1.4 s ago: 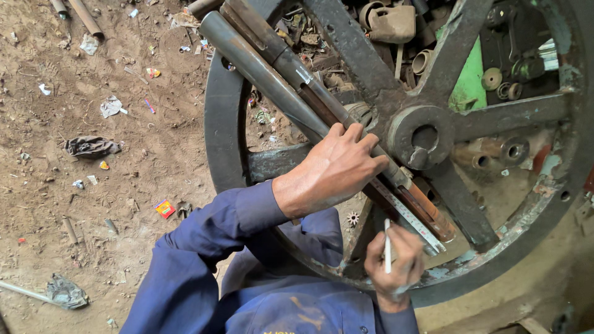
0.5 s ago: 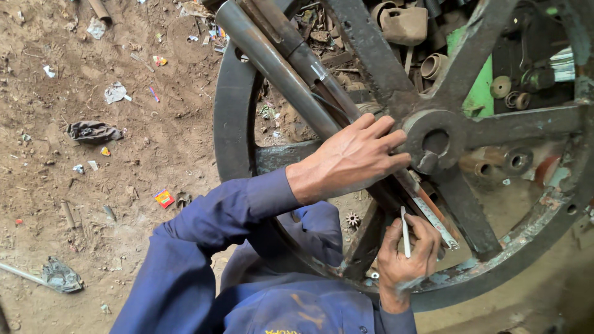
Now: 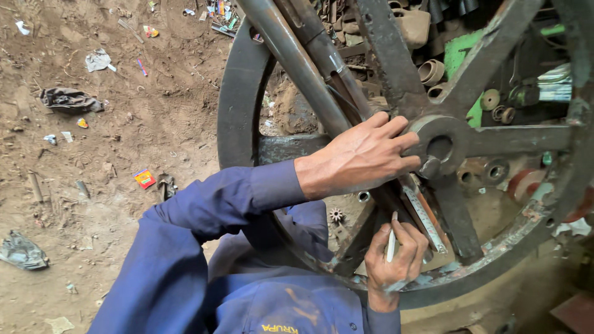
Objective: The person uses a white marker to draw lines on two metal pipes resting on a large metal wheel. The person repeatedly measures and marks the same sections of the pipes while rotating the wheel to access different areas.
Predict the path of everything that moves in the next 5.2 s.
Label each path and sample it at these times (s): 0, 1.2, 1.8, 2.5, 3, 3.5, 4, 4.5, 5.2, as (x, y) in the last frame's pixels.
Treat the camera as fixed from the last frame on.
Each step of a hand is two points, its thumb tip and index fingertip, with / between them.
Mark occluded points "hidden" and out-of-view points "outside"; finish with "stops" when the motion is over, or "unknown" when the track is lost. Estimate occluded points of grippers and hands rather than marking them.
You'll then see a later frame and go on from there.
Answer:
white chalk marker: (392, 239) (395, 237) (404, 235) (397, 249) (415, 265) (432, 280) (447, 293) (444, 277) (450, 270)
blue tape measure with steel blade: (416, 204) (416, 202) (417, 201) (421, 210) (428, 217) (436, 225) (443, 233) (422, 223) (426, 219)
left hand: (392, 169)/(402, 161) (394, 169)/(402, 160) (393, 170)/(407, 161) (395, 169)/(406, 162) (410, 187)/(425, 179) (401, 203)/(408, 196) (409, 190)/(418, 181) (395, 189)/(403, 180) (399, 188)/(406, 179)
right hand: (387, 223)/(394, 224) (392, 222)/(401, 221) (399, 222)/(410, 223) (390, 237)/(399, 239) (378, 179)/(393, 175) (418, 168)/(438, 164) (448, 284)/(457, 278) (443, 267)/(450, 265) (447, 260)/(453, 258)

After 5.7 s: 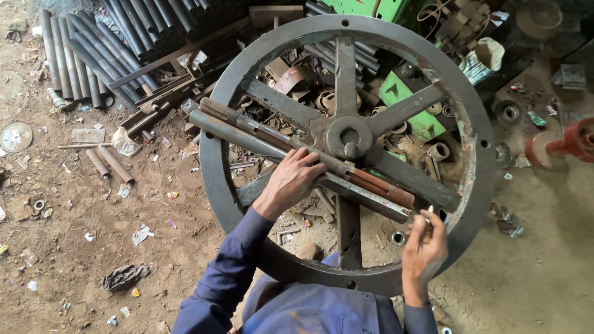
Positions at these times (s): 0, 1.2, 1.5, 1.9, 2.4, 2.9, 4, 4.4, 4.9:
white chalk marker: (428, 218) (371, 211) (381, 218) (382, 224) (386, 222) (391, 226) (388, 223) (384, 240) (398, 227)
right hand: (419, 218)/(424, 211) (365, 208)/(372, 201) (374, 213)/(382, 206) (376, 219)/(383, 211) (380, 220)/(388, 212) (388, 220)/(394, 211) (383, 215)/(388, 206) (376, 226)/(379, 223) (395, 221)/(401, 214)

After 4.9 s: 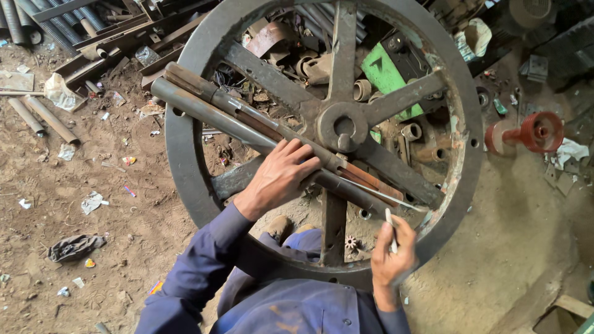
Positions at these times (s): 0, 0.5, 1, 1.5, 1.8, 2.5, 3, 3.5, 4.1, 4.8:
white chalk marker: (391, 230) (406, 224) (399, 204) (395, 202) (395, 205) (394, 206) (392, 199) (390, 206) (392, 199) (393, 200)
blue tape measure with steel blade: (362, 188) (287, 155) hidden hidden hidden hidden hidden hidden hidden hidden
left hand: (315, 177)/(317, 167) (304, 146)/(302, 136) (321, 202)/(322, 165) (323, 196)/(324, 166) (316, 197)/(325, 166) (311, 199)/(319, 166) stops
right hand: (388, 224)/(394, 218) (403, 222)/(400, 219) (391, 200)/(392, 201) (388, 198)/(389, 201) (387, 200)/(389, 202) (387, 200)/(388, 201) (384, 194)/(385, 197) (381, 201)/(385, 202) (384, 195)/(386, 197) (384, 195)/(386, 198)

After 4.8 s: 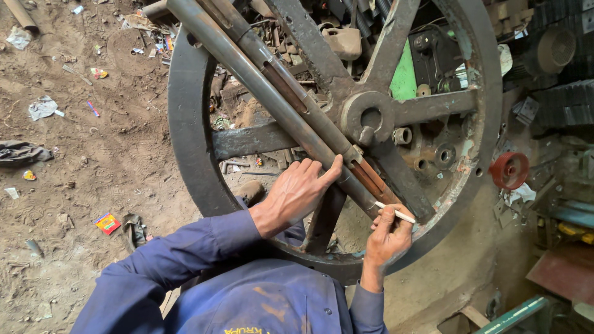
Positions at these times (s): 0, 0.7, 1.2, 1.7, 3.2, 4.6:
white chalk marker: (395, 212) (395, 216) (389, 219) (399, 221) (374, 183) (374, 246)
left hand: (320, 184)/(340, 156) (320, 185)/(340, 156) (321, 183)/(339, 156) (321, 187)/(342, 157) (329, 176)/(334, 144) (329, 187)/(333, 149)
right hand: (389, 205)/(388, 208) (388, 208)/(389, 210) (380, 213)/(384, 213) (396, 216)/(395, 214) (369, 177)/(368, 178) (370, 241)/(369, 241)

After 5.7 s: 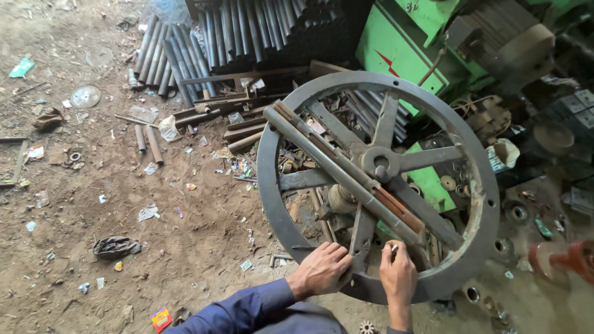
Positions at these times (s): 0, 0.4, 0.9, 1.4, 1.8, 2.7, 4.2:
white chalk marker: (394, 250) (397, 260) (404, 261) (434, 302) (394, 244) (362, 156) (357, 151)
blue tape measure with steel blade: (343, 276) (344, 282) (335, 273) (263, 138) (268, 99) (269, 106) (273, 104)
left hand: (351, 273)/(343, 267) (351, 280)/(344, 273) (344, 278)/(342, 268) (274, 137)/(279, 132) (283, 100)/(277, 85) (283, 110)/(280, 99) (287, 110)/(284, 98)
right hand: (387, 245)/(390, 245) (391, 252)/(394, 251) (397, 253)/(404, 249) (454, 286)/(448, 283) (390, 238)/(391, 236) (357, 156)/(362, 152) (354, 150)/(360, 148)

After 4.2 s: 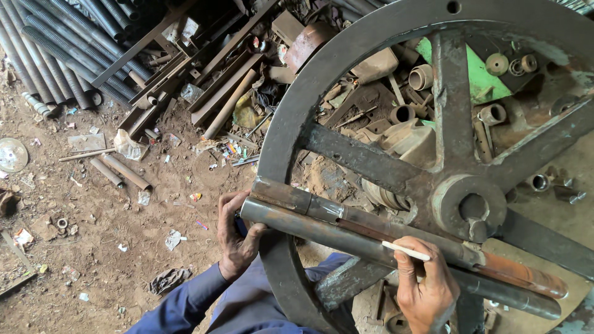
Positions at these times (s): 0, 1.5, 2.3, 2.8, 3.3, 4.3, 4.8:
white chalk marker: (406, 250) (420, 258) (422, 250) (422, 258) (447, 255) (422, 232) (419, 224)
blue tape measure with steel blade: (240, 225) (241, 227) (243, 230) (241, 229) (269, 271) (295, 197) (286, 197)
left hand: (266, 225)/(248, 192) (266, 227)/(249, 194) (270, 225)/(249, 196) (268, 223)/(248, 195) (299, 285)/(267, 219) (299, 206)/(292, 198) (288, 204)/(281, 197)
right hand: (399, 248)/(407, 242) (416, 258)/(415, 251) (419, 252)/(418, 246) (425, 261)/(443, 236) (435, 256)/(426, 243) (395, 225)/(400, 214) (393, 222)/(398, 210)

